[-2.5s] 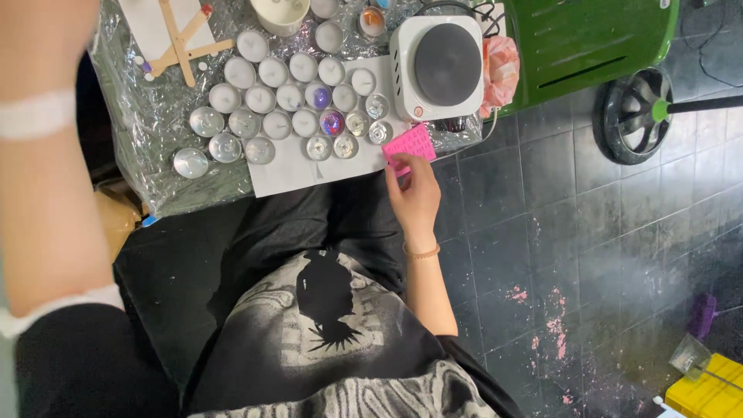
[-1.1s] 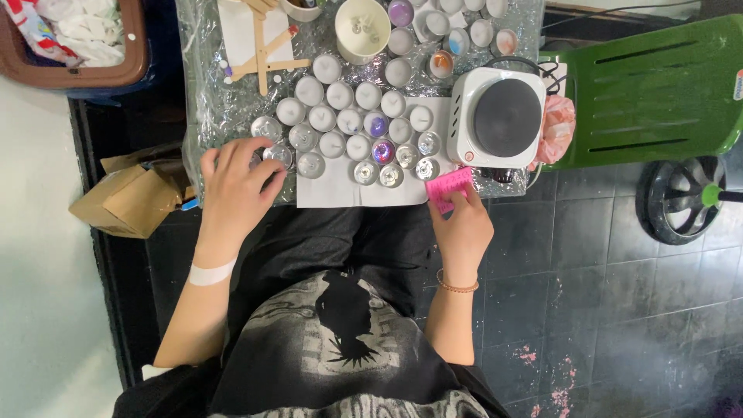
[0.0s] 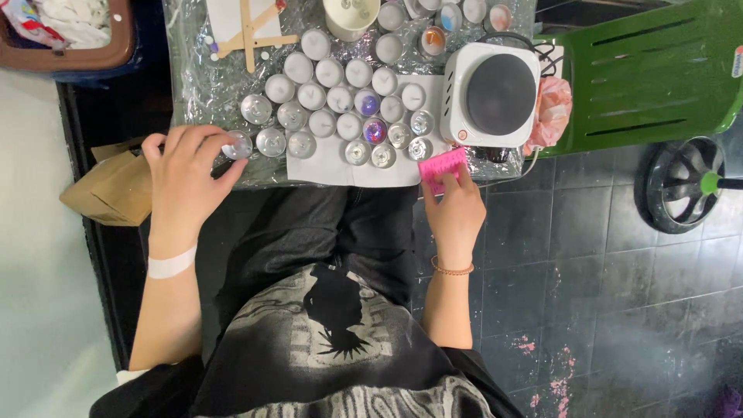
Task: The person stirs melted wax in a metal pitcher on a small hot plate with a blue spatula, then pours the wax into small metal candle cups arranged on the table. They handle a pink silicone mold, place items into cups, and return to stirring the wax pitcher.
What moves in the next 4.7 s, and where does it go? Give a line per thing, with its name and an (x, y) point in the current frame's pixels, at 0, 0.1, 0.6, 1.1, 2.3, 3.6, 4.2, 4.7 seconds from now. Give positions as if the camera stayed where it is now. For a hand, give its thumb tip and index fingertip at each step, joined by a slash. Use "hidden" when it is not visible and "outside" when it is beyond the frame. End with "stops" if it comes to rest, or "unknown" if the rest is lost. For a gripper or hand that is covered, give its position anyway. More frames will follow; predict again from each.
pink silicone mold: (442, 170) (443, 170) (442, 177) (448, 178) (441, 198) stops
empty metal candle cup: (237, 145) (237, 143) (335, 178) (326, 171) (336, 169) (335, 184) stops
empty metal candle cup: (420, 149) (420, 149) (420, 149) (420, 149) (414, 172) (255, 122) hidden hidden
white tealight candle: (389, 48) (389, 48) (389, 48) (389, 48) (389, 48) (389, 48) (403, 75) (459, 61)
left hand: (244, 163)/(228, 144) (243, 160)/(226, 139) (331, 192)/(333, 162) (326, 189)/(320, 161) (341, 189)/(338, 169) (249, 141)/(253, 96) (274, 128)/(269, 95) (343, 89)/(346, 43)
right hand: (425, 183)/(439, 183) (426, 181)/(441, 182) (430, 197)/(442, 183) (415, 196)/(422, 182) (408, 186)/(428, 165) (402, 88)/(411, 91) (404, 79)/(413, 79) (454, 62)/(463, 63)

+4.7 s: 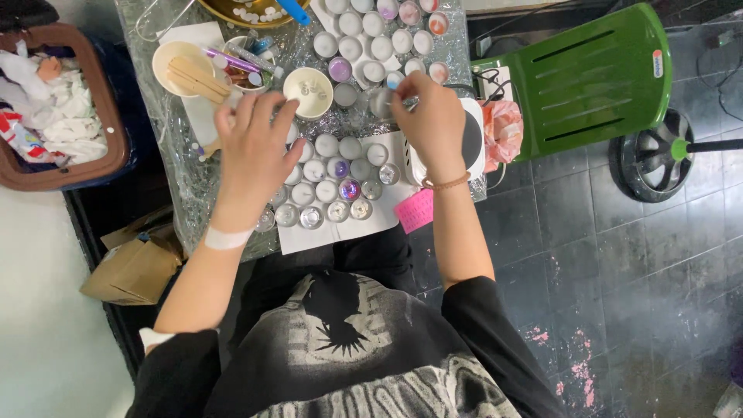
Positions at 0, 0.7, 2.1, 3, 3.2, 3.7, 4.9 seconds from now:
paper cup with wick tabs: (308, 93) (248, 153) (192, 190) (203, 195) stops
purple tealight candle: (340, 70) (340, 70) hidden (330, 81) (336, 81) (333, 107) (333, 107)
white tealight candle: (382, 104) (376, 126) (298, 105) stops
white tealight candle: (345, 95) (345, 95) (299, 78) stops
left hand: (300, 141)/(294, 104) (266, 178)/(243, 114) (225, 217)/(178, 149) (229, 213)/(193, 148) (235, 220)/(186, 150) (249, 221)/(186, 151) (247, 219)/(184, 151)
right hand: (393, 98)/(400, 97) (384, 121)/(383, 112) (312, 90)/(290, 60) (332, 98)/(329, 64) (338, 92)/(337, 62) (348, 91)/(349, 55) (369, 93)/(366, 64)

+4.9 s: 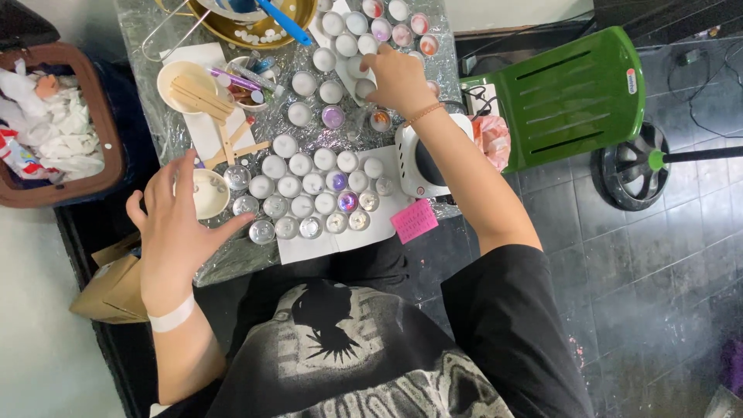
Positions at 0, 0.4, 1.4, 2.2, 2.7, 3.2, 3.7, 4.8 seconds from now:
blue and white tealight candle: hidden hidden (391, 99) (366, 71) stops
peach and white tealight candle: (432, 88) (432, 88) (432, 88) (432, 88) hidden hidden hidden (408, 78)
left hand: (252, 221)/(192, 154) (254, 221)/(193, 154) (252, 222)/(191, 157) (248, 221)/(184, 159) (245, 225)/(179, 162) (244, 225)/(175, 160) (242, 224)/(173, 160) (241, 225)/(170, 163)
right hand: (369, 102)/(366, 73) (356, 103)/(348, 68) (403, 107)/(393, 83) (418, 75)/(416, 49) (420, 65)/(419, 50) (411, 98)/(426, 82) (403, 86)/(413, 60) (411, 82)/(416, 66)

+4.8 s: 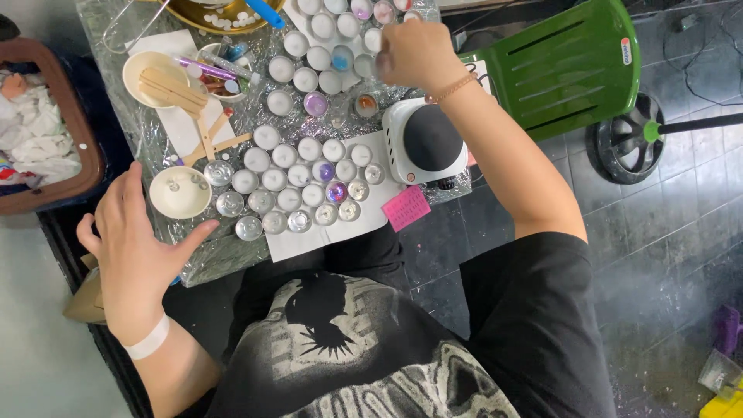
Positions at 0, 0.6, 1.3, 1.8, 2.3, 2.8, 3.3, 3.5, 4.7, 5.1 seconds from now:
peach and white tealight candle: (385, 64) (335, 119) (326, 114) stops
white tealight candle: hidden (397, 43) (396, 46) (401, 63) (378, 85) stops
white tealight candle: hidden hidden hidden hidden hidden outside outside (303, 112) hidden hidden
left hand: (218, 227)/(135, 168) (218, 230)/(140, 171) (207, 229)/(132, 174) (201, 230)/(124, 177) (197, 229)/(117, 178) (178, 233)/(90, 188) (192, 214)/(125, 169) (249, 196)/(199, 144) (282, 158)/(271, 113) (280, 149)/(256, 105)
right hand: (389, 68)/(393, 50) (343, 109)/(344, 84) (400, 64)/(413, 31) (404, 80)/(406, 48) outside outside (337, 4)/outside (310, 121)/(291, 92) outside (290, 105)/(305, 78)

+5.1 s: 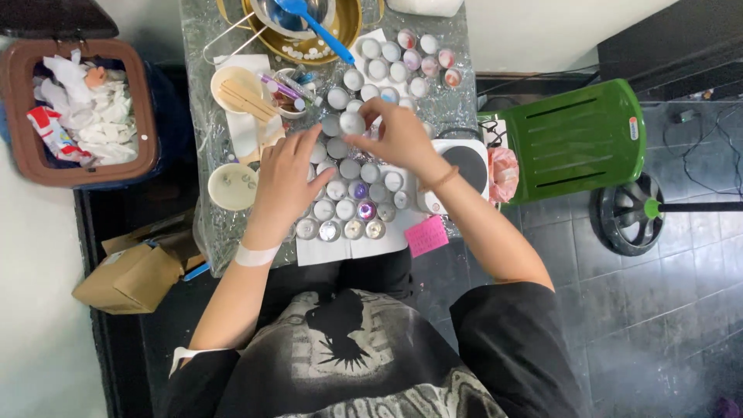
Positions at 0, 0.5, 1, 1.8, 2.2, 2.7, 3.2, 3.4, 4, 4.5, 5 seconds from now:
white tealight candle: (352, 122) (295, 147) (297, 132) (319, 127) stops
red-orange and white tealight candle: (452, 78) (452, 78) (452, 78) (451, 77) (435, 112) stops
pink and white tealight candle: (446, 58) (446, 58) (446, 58) (446, 58) (451, 54) (438, 103) stops
pale pink tealight candle: (430, 66) (430, 66) (430, 66) (430, 66) (430, 66) (430, 66) (443, 58) (427, 95) (406, 118) (413, 120) (413, 120)
left hand: (332, 175)/(321, 133) (306, 166)/(293, 145) (307, 142)/(281, 125) (305, 161)/(282, 129) (323, 158)/(303, 127) (340, 164)/(323, 136) (337, 167)/(320, 137) (338, 170)/(321, 140) (332, 178)/(315, 148) stops
right hand: (348, 138)/(365, 116) (358, 203)/(370, 167) (400, 228)/(403, 201) (441, 93)/(452, 69) (459, 63)/(456, 39) (439, 80)/(440, 61) (438, 70)/(444, 46) (421, 104)/(421, 85) (397, 138)/(396, 121) (432, 98)/(433, 86) (439, 121)/(441, 97)

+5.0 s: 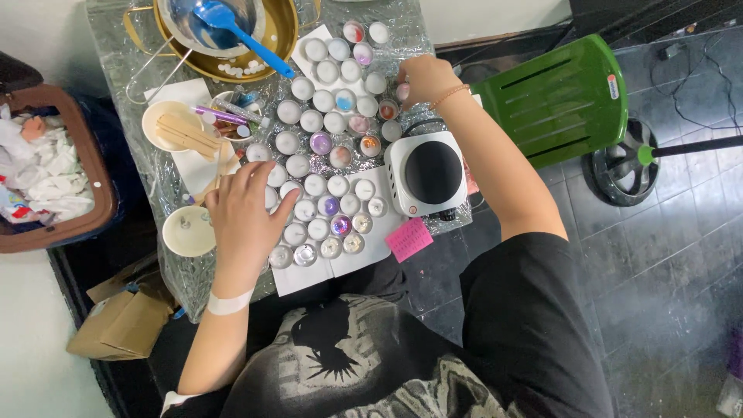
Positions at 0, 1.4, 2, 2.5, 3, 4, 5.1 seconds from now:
pink silicone mold: (409, 239) (404, 209) (422, 213) (439, 210) (395, 219) (418, 228) (364, 227)
left hand: (295, 193)/(270, 165) (275, 252)/(265, 231) (285, 256)/(276, 239) (380, 269)/(382, 241) (380, 271)/(378, 241) (378, 278)/(373, 251) (341, 242)/(322, 216)
right hand: (410, 109)/(408, 85) (388, 235)/(406, 214) (435, 223)/(434, 218) (451, 222)/(451, 220) (390, 238)/(398, 235) (430, 209)/(443, 191) (375, 232)/(400, 202)

